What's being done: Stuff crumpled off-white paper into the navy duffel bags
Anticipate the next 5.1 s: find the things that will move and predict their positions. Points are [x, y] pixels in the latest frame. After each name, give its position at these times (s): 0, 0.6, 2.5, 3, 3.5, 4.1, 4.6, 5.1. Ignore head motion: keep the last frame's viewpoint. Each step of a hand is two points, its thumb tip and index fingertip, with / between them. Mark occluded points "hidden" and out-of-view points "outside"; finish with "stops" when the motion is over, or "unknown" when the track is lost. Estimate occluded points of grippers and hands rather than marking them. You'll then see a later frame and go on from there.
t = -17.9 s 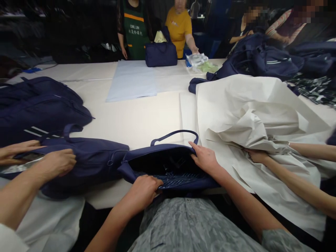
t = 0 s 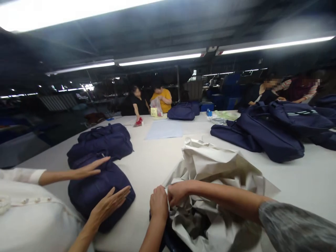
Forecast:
navy duffel bag: [176, 235] [178, 235] [199, 182] [210, 196] [192, 202] [189, 200] [204, 184] [199, 193]
crumpled off-white paper: [215, 196] [224, 205] hidden [205, 212] [200, 204] [195, 198] [196, 184] [189, 187]
left hand: [159, 193]/[162, 191] [166, 198]/[166, 193] unknown
right hand: [162, 188]/[162, 185] [187, 194]/[184, 194] [255, 221]/[253, 202] [226, 214]/[217, 209] [222, 207]/[222, 199] [226, 192]/[223, 195] [227, 189]/[226, 190] [238, 182]/[232, 179]

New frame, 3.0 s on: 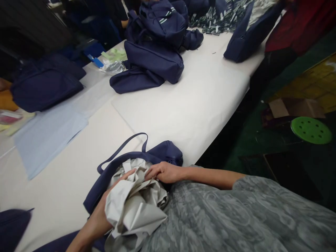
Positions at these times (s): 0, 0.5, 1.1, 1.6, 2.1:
navy duffel bag: [134, 182] [131, 193] [120, 208] [123, 177] [124, 191]
crumpled off-white paper: [135, 203] [125, 208] [124, 198] [123, 176] [118, 187]
right hand: [154, 177]/[146, 182] [155, 166]/[152, 158] [147, 159]/[147, 162] [146, 156]/[146, 156] [150, 140]/[145, 141]

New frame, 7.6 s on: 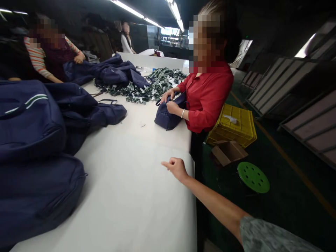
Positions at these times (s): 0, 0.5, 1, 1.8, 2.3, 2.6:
large off-white paper sheet: [131, 203] [130, 207] [137, 206] [144, 215] [152, 250] [158, 228]
right hand: [161, 162]/[166, 168] [169, 164]/[178, 153] [172, 161]/[170, 161] [139, 202]/[143, 188] [130, 189]/[131, 185] [161, 170]/[170, 156]

